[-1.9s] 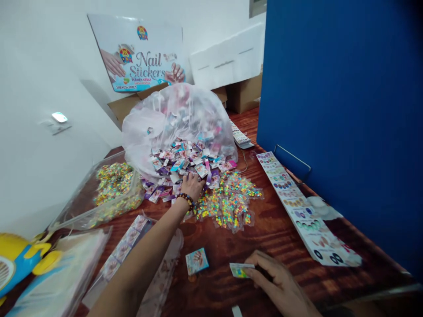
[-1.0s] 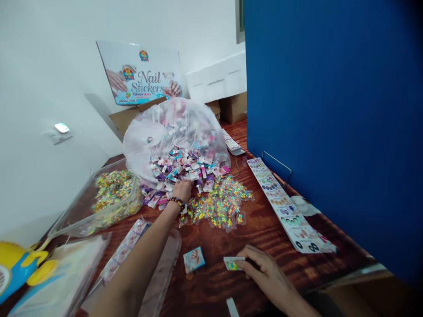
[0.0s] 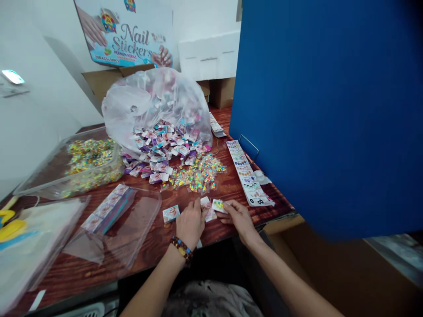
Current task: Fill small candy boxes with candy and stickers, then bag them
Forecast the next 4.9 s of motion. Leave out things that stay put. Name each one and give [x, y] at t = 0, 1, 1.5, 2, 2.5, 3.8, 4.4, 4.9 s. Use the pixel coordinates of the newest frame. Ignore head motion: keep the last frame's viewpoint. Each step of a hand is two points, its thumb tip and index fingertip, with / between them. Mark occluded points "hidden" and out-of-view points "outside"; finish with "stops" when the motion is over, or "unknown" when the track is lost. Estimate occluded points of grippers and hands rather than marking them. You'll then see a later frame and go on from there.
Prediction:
folded nail sticker strip with candy packet: [219, 206] [197, 210] [201, 223] [200, 225] hidden hidden hidden hidden
small pink candy box: [208, 210] [200, 232] [195, 228] [195, 229] [197, 230] [197, 240] [204, 253] [205, 258]
left hand: [207, 209]/[200, 201] [196, 242]/[199, 225] [192, 238]/[194, 222] [190, 238]/[193, 223] [194, 240]/[197, 224] [196, 244]/[195, 231] [204, 252]/[197, 239] [206, 258]/[198, 241]
right hand: [222, 203]/[223, 207] [200, 205]/[202, 208] [201, 218]/[203, 225] [201, 221]/[198, 225] [200, 224]/[201, 226] [201, 238]/[198, 230] [205, 235]/[204, 239] [208, 242]/[200, 244]

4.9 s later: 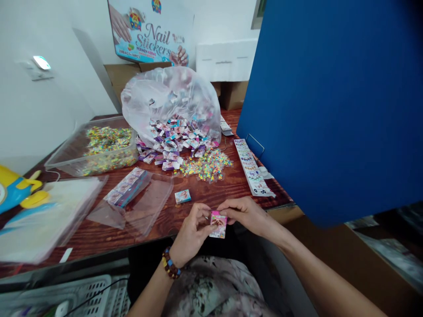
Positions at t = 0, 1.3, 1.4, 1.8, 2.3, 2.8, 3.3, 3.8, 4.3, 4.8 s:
small pink candy box: [218, 225] [217, 228] [216, 229] [218, 209] [211, 207] [213, 213] [215, 208] [215, 207] [222, 194] [220, 189]
white nail sticker strip: [256, 180] [256, 180] [256, 180] [256, 180] [256, 180] [256, 180] [256, 180] [254, 180] [250, 173] [245, 162]
left hand: [219, 224]/[211, 213] [219, 227]/[217, 220] [220, 227]/[217, 220] [219, 220]/[212, 200] [217, 212]/[211, 201] [221, 216]/[213, 206] [221, 212]/[212, 202] [220, 211]/[212, 200] [225, 202]/[220, 190] [216, 187]/[214, 181]
right hand: [221, 212]/[214, 214] [221, 220]/[216, 222] [221, 221]/[216, 223] [225, 205]/[225, 207] [218, 209]/[210, 207] [253, 162]/[247, 157] [248, 162]/[244, 158] [250, 159]/[248, 161] [262, 153]/[261, 156] [261, 154]/[258, 153]

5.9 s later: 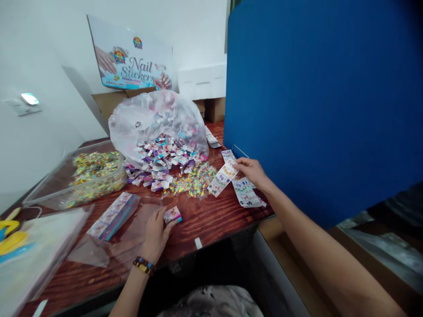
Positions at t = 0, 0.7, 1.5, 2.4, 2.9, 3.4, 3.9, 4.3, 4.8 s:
white nail sticker strip: [223, 177] [201, 209] [207, 214] [199, 230] [199, 221] [201, 225] [197, 211] [209, 212] [202, 193]
clear packet of colorful candy: hidden hidden hidden [204, 189] [208, 201] [203, 223] [196, 214] [208, 214] [200, 194]
left hand: [173, 218]/[169, 208] [195, 197]/[199, 201] [205, 213]/[206, 210] [198, 228]/[197, 226] [197, 218]/[196, 216] [200, 217]/[200, 217] [191, 207]/[193, 204] [155, 185]/[160, 181] [173, 198]/[173, 187]
right hand: [232, 166]/[232, 166] [209, 214]/[201, 215] [207, 210]/[209, 212] [203, 194]/[207, 195] [210, 204]/[212, 205] [205, 217]/[204, 220] [197, 208]/[199, 212] [210, 210]/[212, 215] [202, 193]/[202, 195]

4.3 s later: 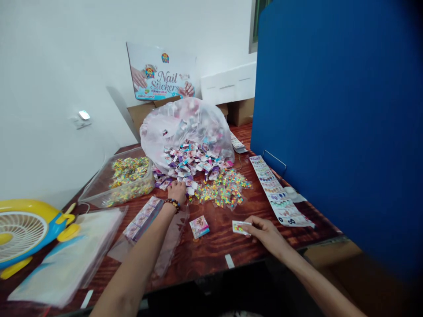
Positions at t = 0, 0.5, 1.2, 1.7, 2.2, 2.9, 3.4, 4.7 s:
white nail sticker strip: [241, 227] [234, 205] [227, 223] [228, 228] hidden hidden hidden hidden
clear packet of colorful candy: [240, 229] [233, 207] [230, 220] [228, 230] hidden hidden hidden hidden
small purple candy box: hidden [206, 199] [221, 229] [222, 232] [225, 234] [229, 252] [230, 258] [242, 274]
left hand: [182, 191]/[186, 187] [201, 207]/[200, 195] [220, 236]/[220, 227] [223, 240]/[223, 227] [224, 239]/[224, 226] [230, 257]/[226, 235] [232, 262]/[225, 245] [242, 279]/[234, 254]
right hand: [242, 225]/[245, 230] [235, 205]/[235, 208] [226, 224]/[227, 228] [228, 226]/[228, 229] [229, 227]/[229, 234] [232, 243]/[228, 243] [232, 249]/[228, 247] [243, 259]/[231, 259]

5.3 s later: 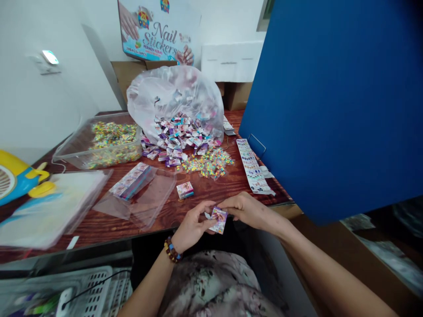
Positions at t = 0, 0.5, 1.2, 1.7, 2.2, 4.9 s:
small purple candy box: [217, 220] [217, 218] [215, 223] [185, 187] stops
white nail sticker strip: [256, 179] [256, 179] [256, 179] [256, 179] [256, 177] [229, 209]
left hand: [219, 221]/[218, 206] [219, 218]/[218, 205] [218, 221]/[217, 210] [188, 196]/[186, 184] [183, 192]/[184, 181] unknown
right hand: [224, 211]/[215, 216] [224, 212]/[219, 208] [223, 219]/[217, 216] [214, 194]/[212, 191] [256, 164]/[250, 162] [225, 200]/[224, 198]

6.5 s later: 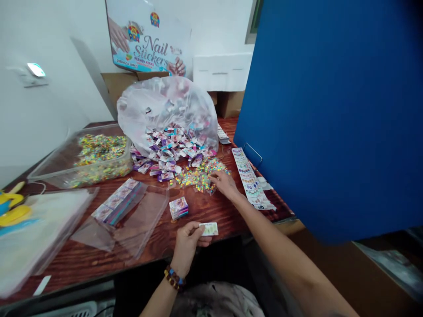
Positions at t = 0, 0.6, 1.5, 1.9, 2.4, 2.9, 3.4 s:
white nail sticker strip: [209, 229] [205, 221] [207, 214] [215, 220] [216, 215] stops
clear packet of colorful candy: hidden [211, 183] [208, 217] [215, 222] [213, 217] stops
left hand: [206, 224]/[204, 227] [202, 218]/[201, 221] [209, 213]/[206, 216] [213, 216]/[211, 220] [181, 175]/[183, 174] unknown
right hand: [210, 177]/[209, 178] [209, 181]/[212, 185] [211, 212]/[213, 209] [215, 217]/[214, 217] [218, 212]/[217, 218] stops

